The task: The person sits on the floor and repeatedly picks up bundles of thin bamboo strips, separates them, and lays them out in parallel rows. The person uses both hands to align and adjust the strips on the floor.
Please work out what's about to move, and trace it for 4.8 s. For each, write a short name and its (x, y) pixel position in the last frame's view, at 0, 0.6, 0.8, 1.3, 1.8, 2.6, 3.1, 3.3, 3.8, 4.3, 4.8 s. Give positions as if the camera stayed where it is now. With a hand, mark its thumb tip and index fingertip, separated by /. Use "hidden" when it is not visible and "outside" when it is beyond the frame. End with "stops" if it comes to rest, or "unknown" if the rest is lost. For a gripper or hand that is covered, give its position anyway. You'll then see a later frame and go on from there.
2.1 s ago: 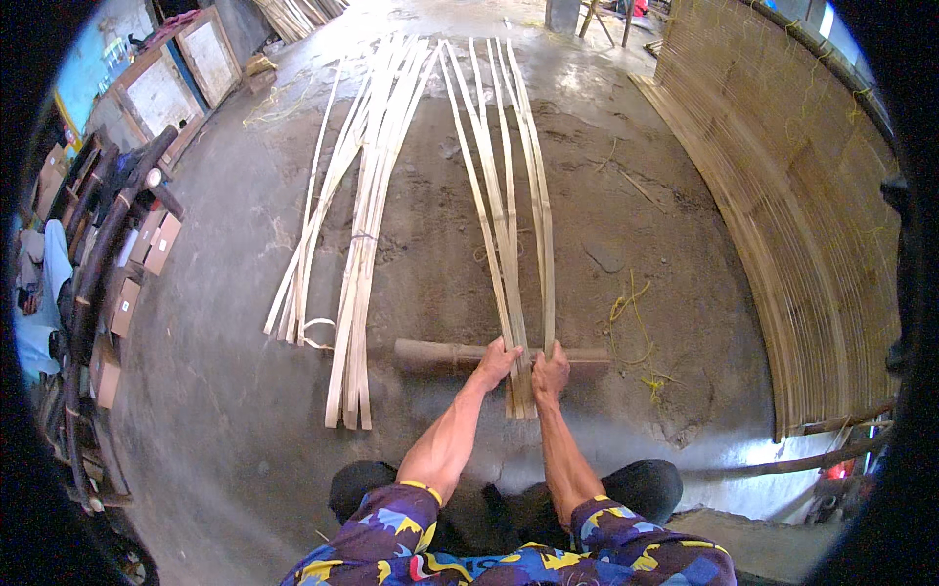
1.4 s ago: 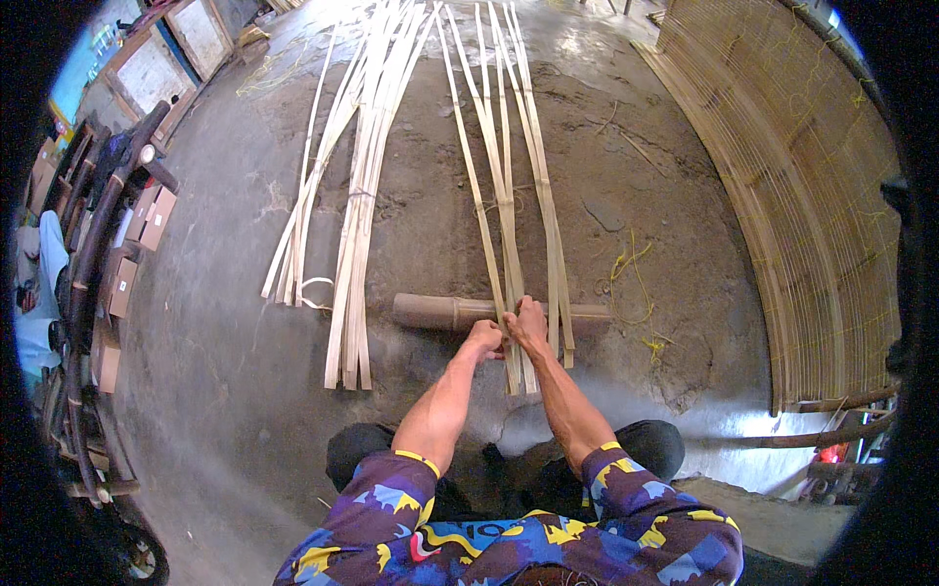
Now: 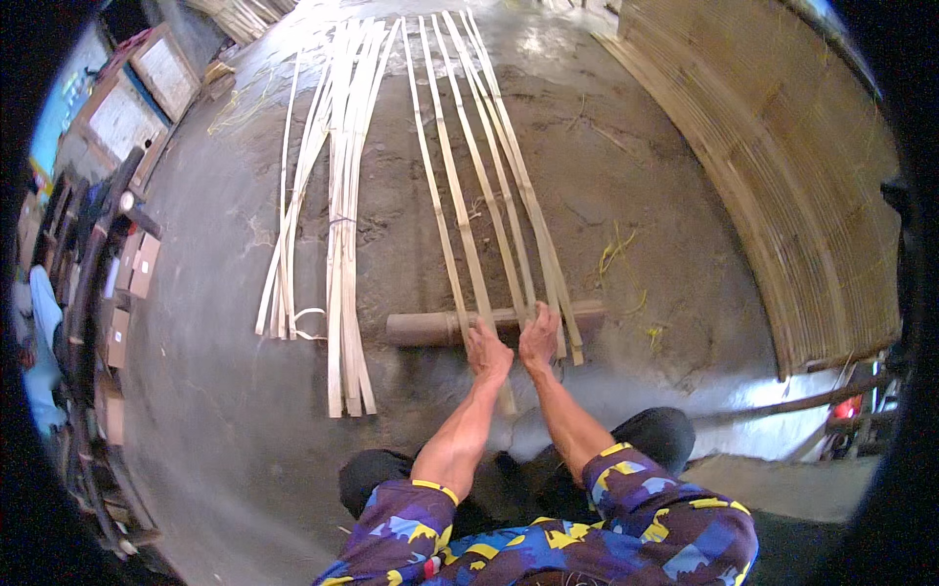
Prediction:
bunch of thin bamboo strips: (487, 205) (483, 201) (481, 199) (481, 200) (484, 197) (484, 198) (474, 190) (477, 187) (462, 197) (458, 199) (468, 196)
left hand: (500, 346)/(479, 320) (496, 324)/(476, 296) (501, 324)/(483, 302) (505, 333)/(488, 308) (494, 322)/(482, 311) (512, 336)/(505, 295) (490, 359)/(500, 317) (508, 359)/(508, 308) (487, 357)/(480, 306) (455, 313)/(438, 287) (492, 350)/(491, 311)
right hand: (531, 321)/(540, 307) (498, 333)/(504, 309) (504, 334)/(509, 307) (507, 331)/(519, 311) (548, 323)/(553, 311) (530, 317)/(529, 307) (501, 303)/(503, 289) (510, 301)/(511, 290) (495, 333)/(502, 312) (493, 329)/(510, 300) (501, 299)/(509, 278)

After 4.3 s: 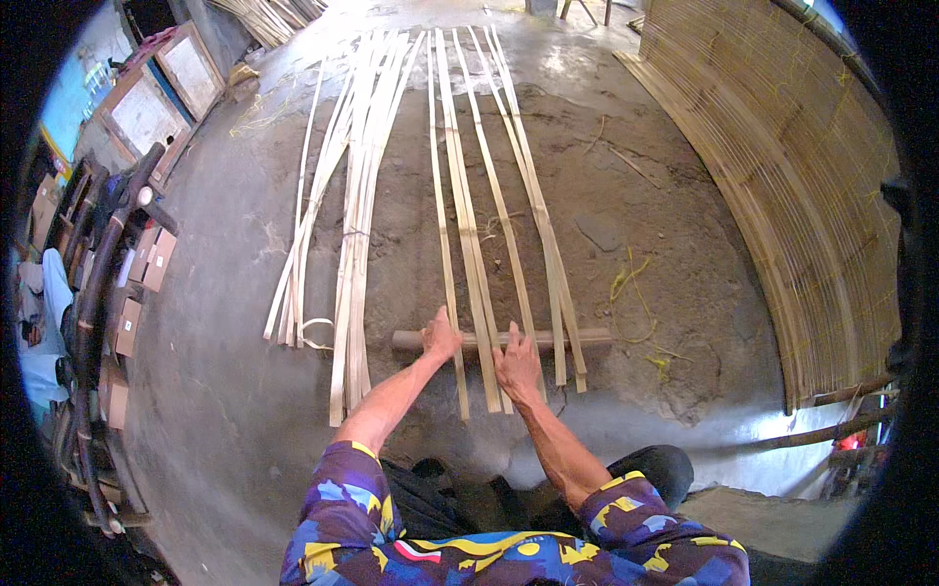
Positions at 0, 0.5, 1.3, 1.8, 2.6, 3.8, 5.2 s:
bunch of thin bamboo strips: (469, 220) (479, 218) (483, 219) (484, 220) (486, 221) (492, 217) (481, 214)
thin bamboo strip: (442, 223) (460, 218) (460, 218) (460, 220) (462, 223) (461, 220) (457, 215)
left hand: (460, 333)/(444, 306) (494, 372)/(496, 333) (517, 377)/(508, 333) (507, 379)/(504, 335) (526, 390)/(518, 332) (517, 375)/(517, 328) (493, 349)/(485, 315)
right hand: (496, 352)/(515, 324) (506, 323)/(515, 302) (529, 350)/(543, 324) (512, 353)/(520, 332) (555, 357)/(567, 337) (532, 359)/(540, 342) (499, 358)/(508, 346)

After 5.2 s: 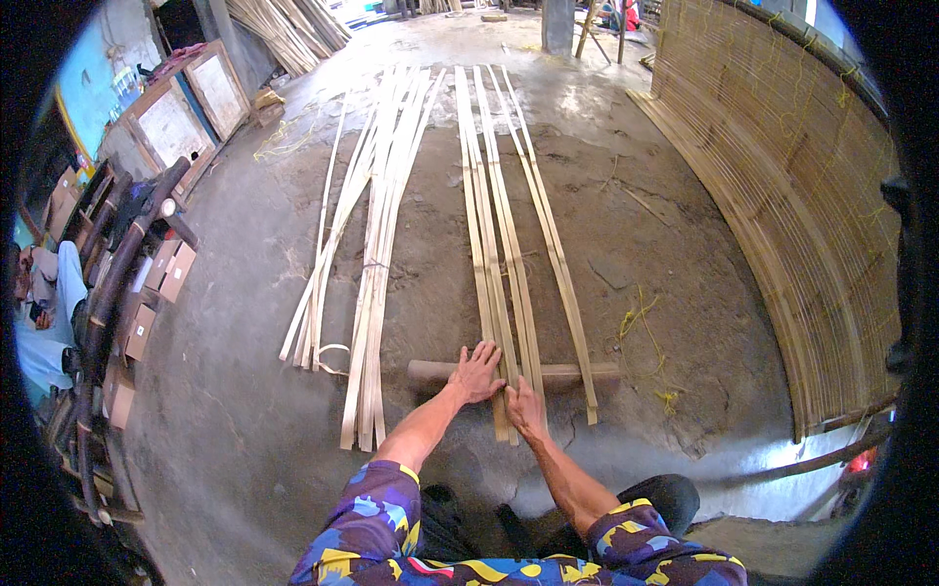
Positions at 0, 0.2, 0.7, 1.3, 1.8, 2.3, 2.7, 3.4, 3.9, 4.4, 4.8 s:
left hand: (505, 382)/(499, 349) (503, 383)/(495, 348) (501, 388)/(500, 353) (504, 403)/(502, 355) unknown
right hand: (511, 390)/(520, 380) (508, 401)/(518, 387) (535, 373)/(540, 371) (572, 383)/(580, 370) (526, 371)/(533, 357) (513, 400)/(520, 381) (511, 406)/(524, 386) (506, 389)/(516, 372) (502, 403)/(510, 390) (518, 403)/(525, 384) (518, 404)/(524, 399)

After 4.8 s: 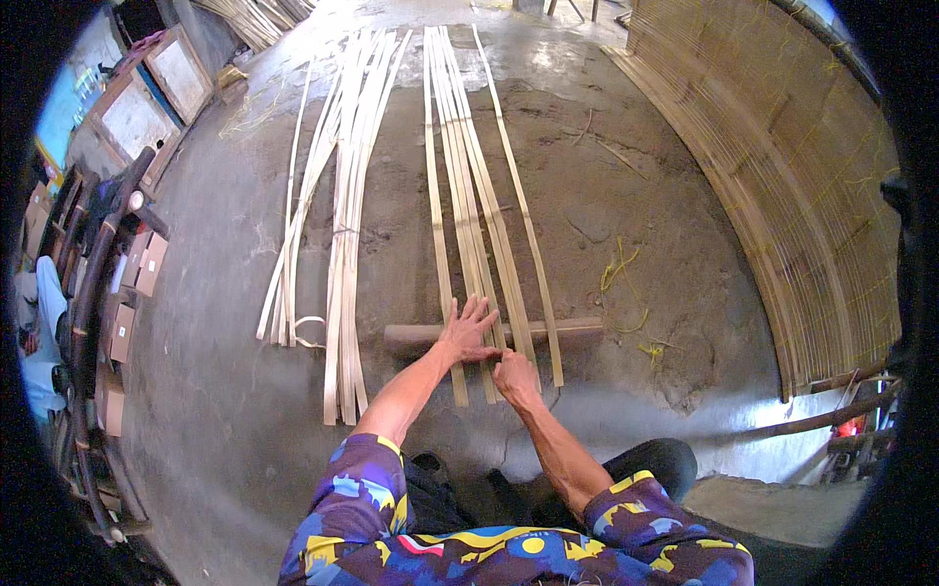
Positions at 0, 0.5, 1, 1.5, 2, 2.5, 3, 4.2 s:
thin bamboo strip: (525, 211) (525, 211) (525, 207) (527, 206) (498, 211) stops
left hand: (497, 353)/(495, 309) (508, 366)/(513, 321) (512, 352)/(513, 307) (499, 354)/(500, 316) (455, 315)/(441, 291) (457, 305)/(457, 302) (454, 311)/(450, 296) (469, 307)/(464, 290)
right hand: (500, 365)/(506, 360) (516, 358)/(523, 355) (535, 347)/(544, 340) (541, 312)/(552, 298) (494, 324)/(502, 309) (477, 340)/(481, 323) (475, 350)/(481, 325) (535, 334)/(546, 318)

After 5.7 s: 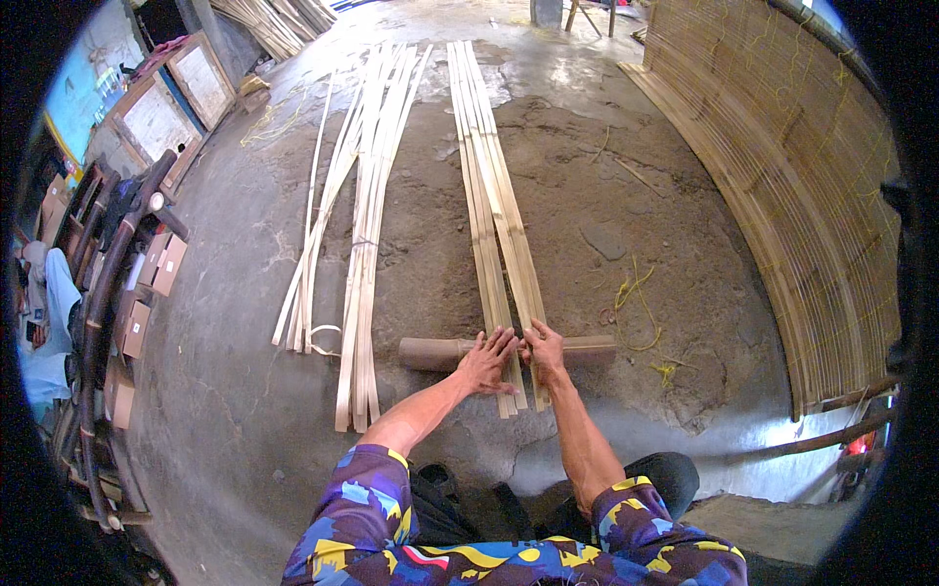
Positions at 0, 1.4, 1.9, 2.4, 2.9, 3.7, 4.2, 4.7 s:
right hand: (525, 331)/(532, 318) (481, 362)/(490, 347) (485, 375)/(485, 362) (529, 356)/(533, 341) (528, 358)/(537, 340) (476, 364)/(482, 348) (536, 361)/(540, 338) (501, 339)/(509, 314)

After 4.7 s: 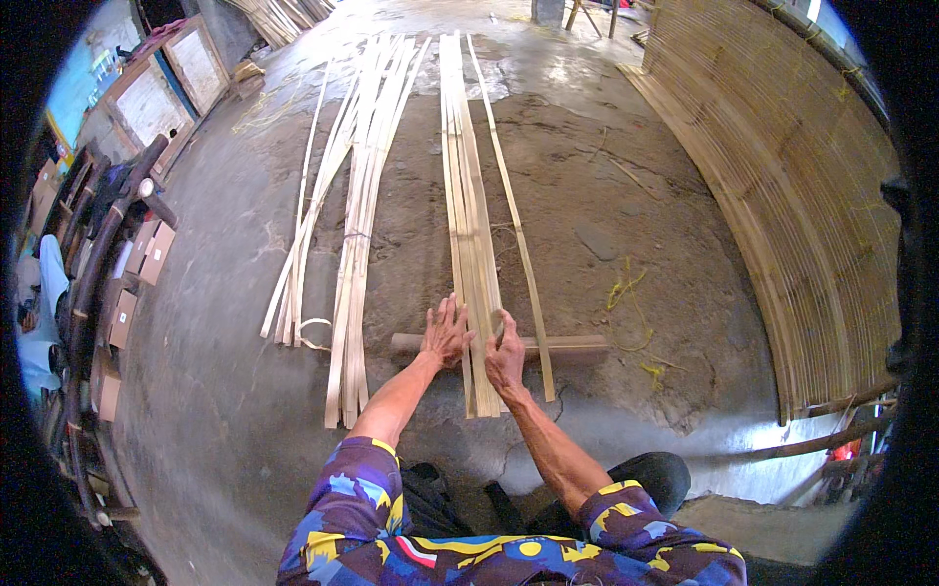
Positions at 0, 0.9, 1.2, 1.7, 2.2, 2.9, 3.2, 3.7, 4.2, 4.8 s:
thin bamboo strip: (518, 223) (516, 220) (519, 219) (451, 216) hidden hidden hidden hidden hidden hidden
left hand: (471, 335)/(462, 306) (448, 314)/(444, 295) (457, 319)/(440, 297) (442, 295)/(425, 283) (439, 317)/(438, 301) (457, 336)/(451, 304) (461, 339)/(458, 310) (478, 377)/(483, 344) (480, 380)/(482, 343) (489, 361)/(485, 327)
right hand: (494, 336)/(503, 312) (516, 346)/(529, 332) (543, 343)/(553, 331) (462, 313)/(472, 305) (435, 358)/(441, 347) (466, 364)/(469, 337) (463, 363)/(470, 337) (495, 358)/(499, 339) (489, 364)/(490, 346) (503, 333)/(515, 312)

